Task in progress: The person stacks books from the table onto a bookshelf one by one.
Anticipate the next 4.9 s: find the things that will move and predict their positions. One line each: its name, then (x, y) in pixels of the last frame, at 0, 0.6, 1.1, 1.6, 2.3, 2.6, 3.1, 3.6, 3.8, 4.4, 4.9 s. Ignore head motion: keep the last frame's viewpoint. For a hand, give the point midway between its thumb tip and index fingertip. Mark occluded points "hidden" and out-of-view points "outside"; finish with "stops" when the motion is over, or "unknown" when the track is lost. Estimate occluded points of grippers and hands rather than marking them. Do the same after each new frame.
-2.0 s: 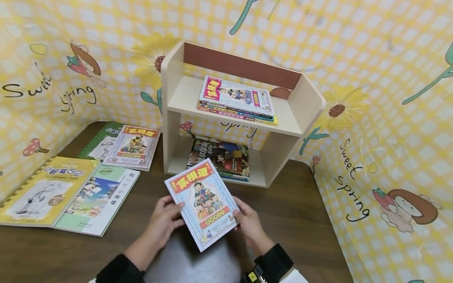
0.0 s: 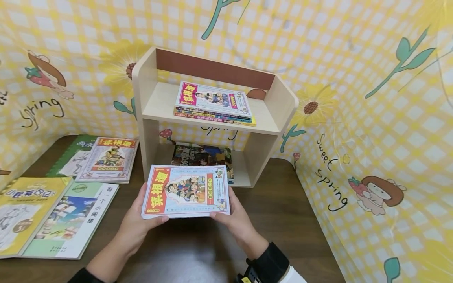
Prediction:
pale blue cartoon book with red title: (187, 191) (194, 179) (208, 146) (209, 119) (212, 107) (213, 102) (212, 100) stops
left hand: (151, 196) (155, 187) (170, 150) (176, 121) (184, 111) (183, 105) (180, 101) (183, 101) (183, 101) (179, 99) (168, 107)
right hand: (212, 194) (224, 191) (237, 158) (236, 131) (234, 117) (232, 113) (232, 110) (231, 108) (232, 108) (233, 108) (237, 115)

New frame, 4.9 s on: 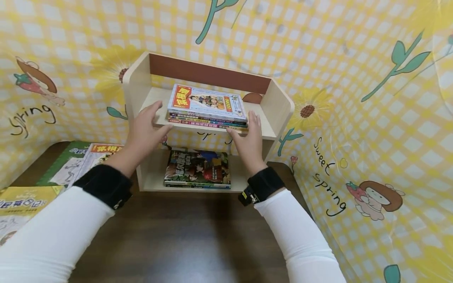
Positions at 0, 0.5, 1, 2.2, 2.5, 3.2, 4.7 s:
pale pink cartoon book with red title: (98, 156) (98, 156) (98, 156) (98, 156) (89, 152) hidden (128, 222)
left hand: (161, 113) (94, 143) (34, 183) (75, 184) (78, 184) unknown
right hand: (232, 120) (214, 164) (198, 207) (191, 229) (193, 230) (197, 234) (182, 217)

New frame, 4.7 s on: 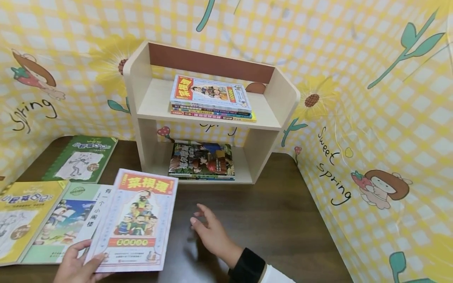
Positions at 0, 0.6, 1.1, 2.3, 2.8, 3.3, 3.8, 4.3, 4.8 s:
pale pink cartoon book with red title: (137, 219) (185, 197) (196, 197) (203, 225) (198, 216) (194, 196) (195, 184) (195, 178) (195, 178)
left hand: (95, 244) (153, 220) (171, 222) (166, 213) (162, 211) (159, 198) (164, 188) (169, 181) (170, 180)
right hand: (188, 210) (202, 200) (212, 196) (215, 203) (222, 187) (223, 185) (217, 187) (214, 184) (212, 183)

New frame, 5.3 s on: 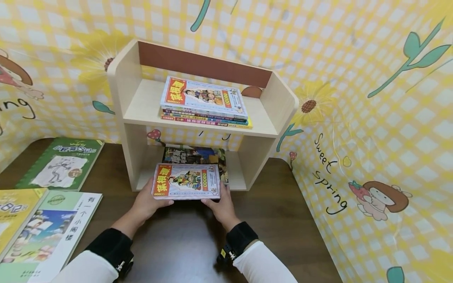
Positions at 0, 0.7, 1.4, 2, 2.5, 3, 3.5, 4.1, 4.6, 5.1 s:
pale pink cartoon book with red title: (187, 181) (189, 172) (190, 165) stops
yellow diary book: (8, 225) (8, 225) (8, 225) (8, 225) (8, 225) (8, 225) (8, 225) (8, 225) (8, 225) outside
left hand: (162, 185) (165, 177) (167, 171) (165, 169) (165, 169) (160, 176) (148, 198) (55, 214) outside outside
right hand: (205, 188) (205, 181) (205, 175) (205, 173) (206, 172) (208, 179) (202, 195) (193, 216) (190, 224) (191, 225)

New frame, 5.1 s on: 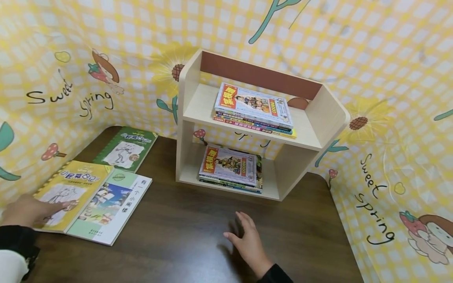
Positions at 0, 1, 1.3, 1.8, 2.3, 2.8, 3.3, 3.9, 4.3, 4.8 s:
yellow diary book: (68, 196) (77, 188) (80, 186) (153, 190) (197, 198) (211, 193) (212, 203) (212, 224) (209, 222) (213, 217)
right hand: (224, 221) (227, 221) (228, 221) (225, 218) (228, 205) (224, 204) (224, 205) (224, 214) (224, 211) (228, 202)

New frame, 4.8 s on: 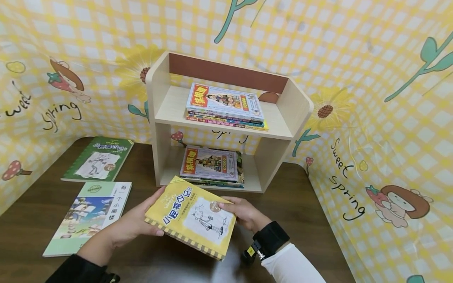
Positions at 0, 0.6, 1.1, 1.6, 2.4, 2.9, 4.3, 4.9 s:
yellow diary book: (193, 216) (193, 196) (193, 190) (196, 184) (204, 174) (206, 170) (210, 161) (209, 162)
left hand: (158, 206) (159, 197) (161, 195) (168, 187) (180, 178) (184, 175) (188, 165) (183, 169)
right hand: (210, 200) (214, 193) (211, 198) (213, 195) (218, 182) (219, 178) (223, 171) (225, 176)

